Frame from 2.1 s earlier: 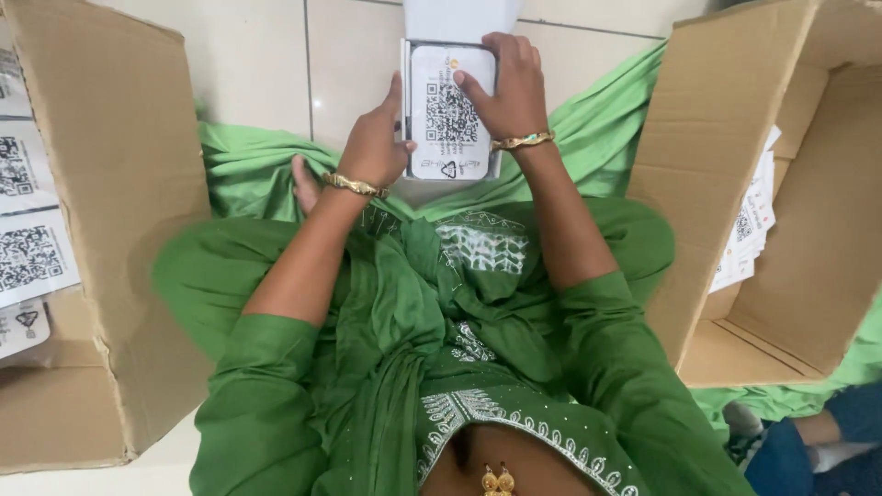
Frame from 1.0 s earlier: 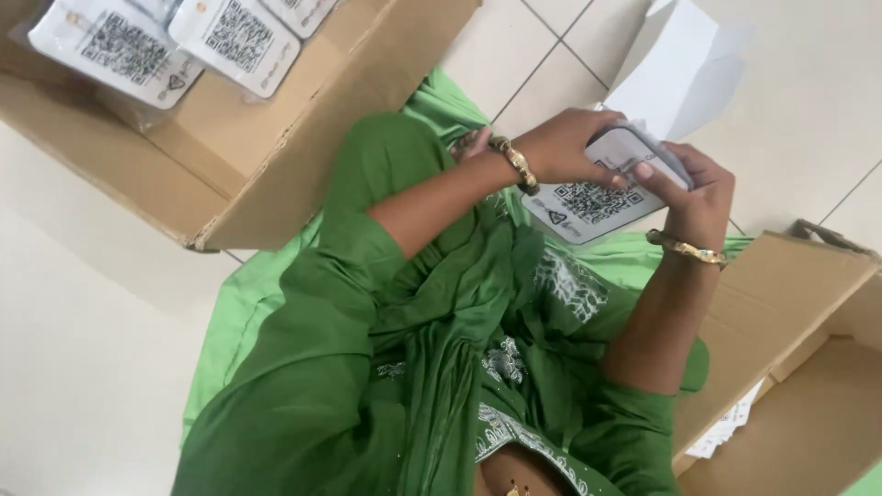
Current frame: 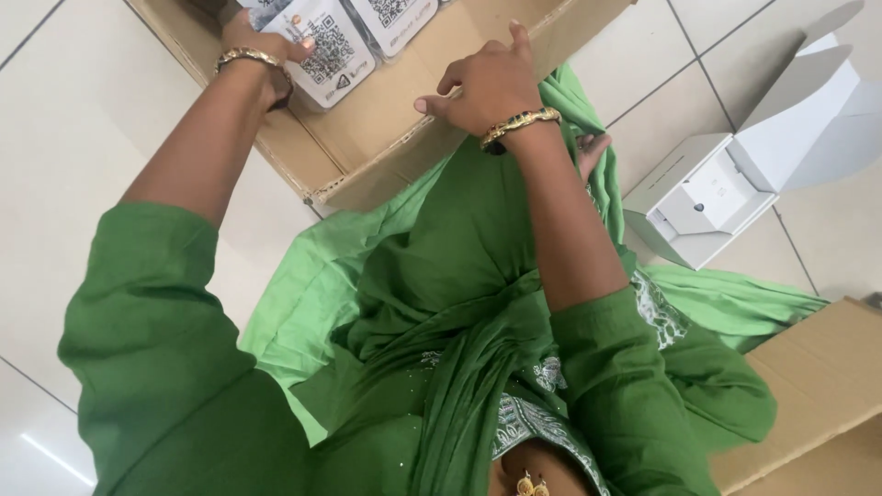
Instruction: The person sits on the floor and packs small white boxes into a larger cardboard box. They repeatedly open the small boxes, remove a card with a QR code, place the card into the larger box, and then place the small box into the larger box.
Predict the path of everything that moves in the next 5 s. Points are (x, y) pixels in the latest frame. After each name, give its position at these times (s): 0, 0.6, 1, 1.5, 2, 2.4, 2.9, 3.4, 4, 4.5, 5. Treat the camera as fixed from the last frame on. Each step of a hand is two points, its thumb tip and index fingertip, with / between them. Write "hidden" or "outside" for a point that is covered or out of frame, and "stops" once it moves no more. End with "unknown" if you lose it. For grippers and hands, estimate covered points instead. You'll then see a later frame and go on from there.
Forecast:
white QR-code speaker device in plastic wrap: (320, 50) (331, 53) (359, 53) (376, 107) stops
small white JioVoiceBox box: (706, 197) (706, 197) (706, 197) (704, 218) (699, 220) (727, 222) (739, 226) (722, 228) (688, 212) (698, 216) (695, 210)
left hand: (310, 47)/(281, 11) (315, 36)/(298, 11) (368, 31)/outside (716, 143)/(691, 94) (767, 155)/(742, 147) (675, 209)/(730, 137) (686, 191)/(734, 150) (690, 181)/(738, 154) (645, 155)/(648, 139) (652, 222)/(644, 207) (629, 214)/(623, 174)
right hand: (419, 106)/(450, 97) (418, 105)/(448, 101) (476, 97)/(484, 70) (710, 253)/(745, 240) (684, 252)/(707, 238) (755, 247)/(805, 243) (764, 249)/(841, 246) (745, 250)/(820, 243) (729, 249)/(765, 231) (683, 263)/(695, 235) (675, 256)/(714, 230)

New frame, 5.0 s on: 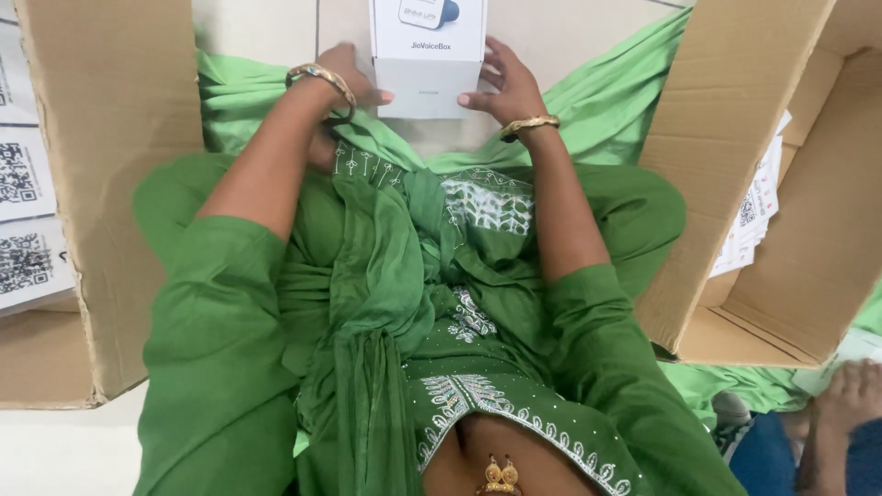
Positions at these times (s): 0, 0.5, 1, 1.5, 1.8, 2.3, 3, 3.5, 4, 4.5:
small white JioVoiceBox box: (429, 50) (439, 8) (776, 273) (719, 487) outside stops
left hand: (390, 105)/(359, 68) (390, 69)/outside (643, 250)/(724, 225) (637, 465)/(710, 458) (627, 459)/(681, 443) (631, 416)/(668, 406) (663, 362)/(700, 338) (536, 187)/(551, 143) (468, 116)/(468, 80) (470, 116)/(470, 83)
right hand: (461, 104)/(481, 40) (477, 74)/outside (709, 320)/(840, 343) outside (696, 448)/(722, 444) (648, 379)/(670, 374) (681, 398)/(700, 403) (705, 211)/(754, 204) (723, 165)/(769, 164) (704, 169)/(760, 144)

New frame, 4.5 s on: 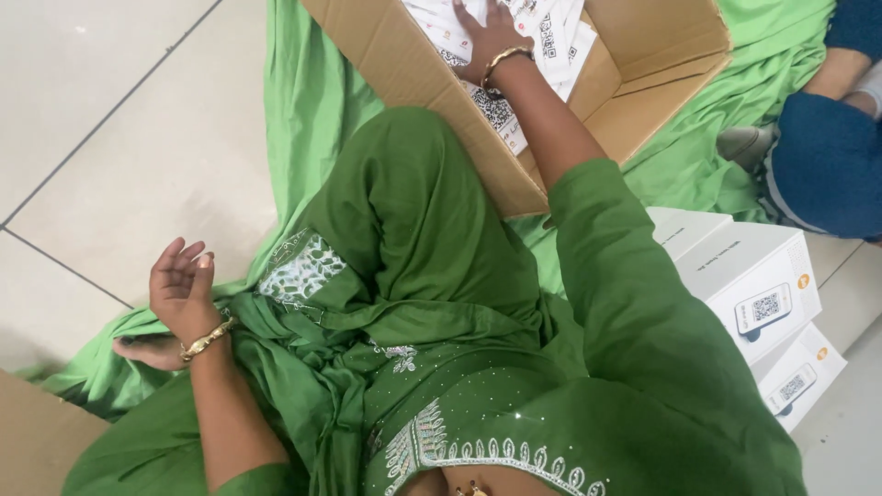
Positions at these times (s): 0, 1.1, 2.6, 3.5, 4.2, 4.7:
left hand: (206, 261)/(177, 243) (216, 262)/(187, 245) (225, 260)/(197, 241) (226, 259)/(201, 240) (111, 246)/(67, 242) (76, 247)/(33, 246)
right hand: (444, 64)/outside (468, 80)/(526, 27) (402, 84)/(397, 25) (407, 88)/(415, 24) (241, 172)/(229, 134) outside

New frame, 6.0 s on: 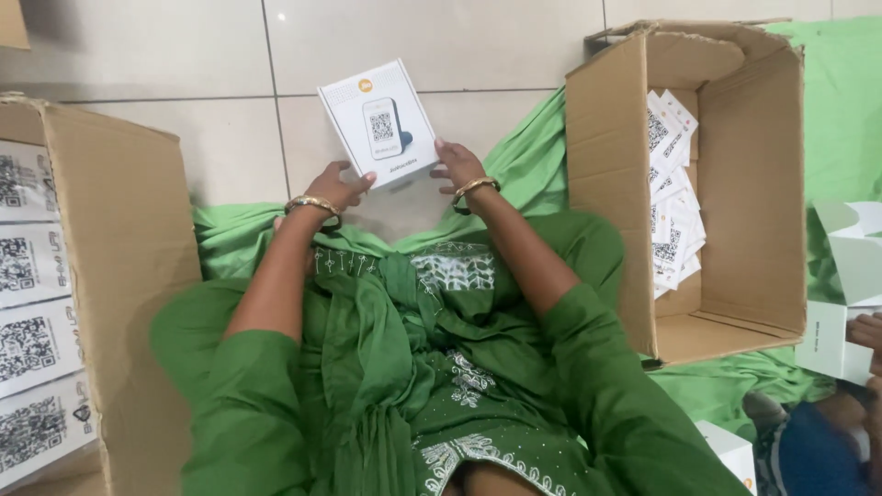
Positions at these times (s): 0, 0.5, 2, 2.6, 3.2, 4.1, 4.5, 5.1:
small white JioVoiceBox box: (379, 127) (386, 117) (405, 133) (397, 136) (377, 143) (377, 143) (388, 150) (408, 151)
white QR-code card: hidden hidden (408, 133) (397, 137) (515, 133) (697, 198) hidden hidden
left hand: (375, 180)/(345, 167) (389, 166)/(343, 143) (356, 137)/(360, 154) (378, 183)/(342, 128) (496, 175)/(473, 128) (525, 188)/(527, 133) (398, 214)/(352, 143) (402, 217)/(356, 133)
right hand: (439, 145)/(443, 140) (423, 153)/(435, 147) (490, 80)/(482, 75) (418, 164)/(441, 127) (549, 146)/(563, 131) (689, 212)/(715, 189) (450, 150)/(455, 123) (409, 116)/(428, 92)

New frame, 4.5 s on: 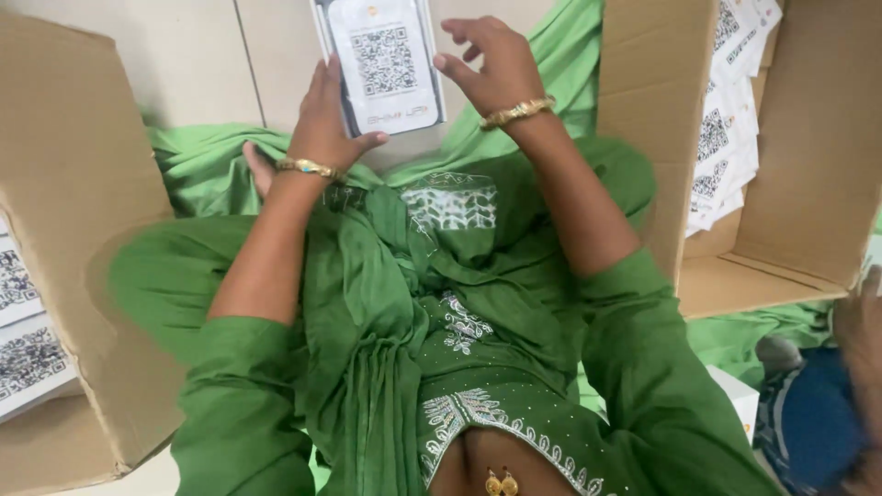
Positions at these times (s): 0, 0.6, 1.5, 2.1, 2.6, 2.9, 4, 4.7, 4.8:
small white JioVoiceBox box: (380, 66) (408, 70) outside outside outside outside outside (389, 74) (399, 57)
white QR-code speaker device in plastic wrap: (383, 63) (391, 63) (383, 81) outside outside outside hidden hidden hidden
left hand: (383, 143)/(327, 52) (388, 147)/(332, 38) (379, 67)/outside outside outside outside outside (279, 94)/(262, 17) (297, 105)/(265, 12)
right hand: (441, 64)/(449, 27) (397, 19)/outside outside (60, 41)/outside outside outside outside (375, 76)/outside (377, 95)/(364, 1)

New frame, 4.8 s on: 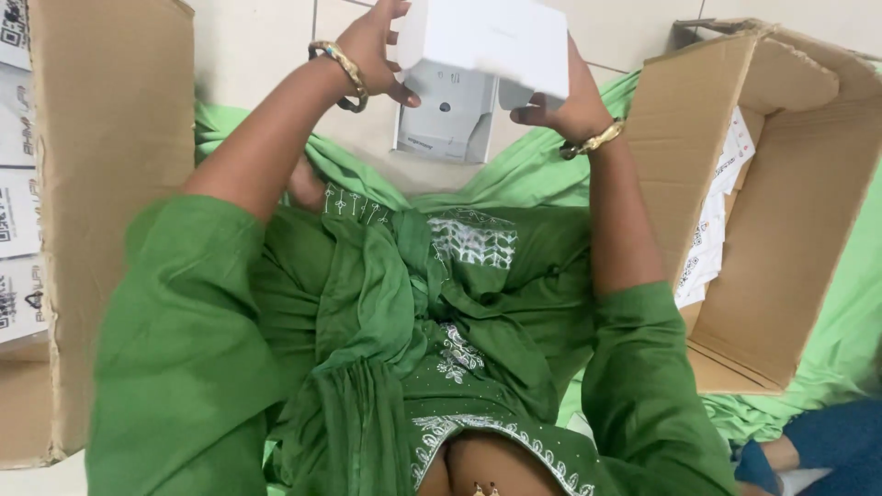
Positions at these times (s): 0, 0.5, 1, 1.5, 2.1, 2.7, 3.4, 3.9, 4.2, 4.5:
small white JioVoiceBox box: (462, 80) (470, 88) (471, 98) (450, 88) (451, 81) (449, 79) (464, 42) (683, 355) (621, 444) (594, 428)
left hand: (415, 104)/(412, 9) (428, 105)/(422, 14) (418, 80)/(422, 17) (393, 91)/(406, 19) (425, 138)/(408, 98) (416, 132)/(399, 23) (471, 114)/(514, 33) (790, 433)/(786, 425) (625, 461)/(686, 485) (591, 450)/(642, 463)
right hand: (514, 116)/(530, 30) (504, 118)/(534, 37) (502, 119)/(532, 43) (510, 107)/(513, 48) (479, 143)/(481, 118) (468, 146)/(515, 60) (543, 136)/(598, 68) outside outside (626, 491)/(665, 484)

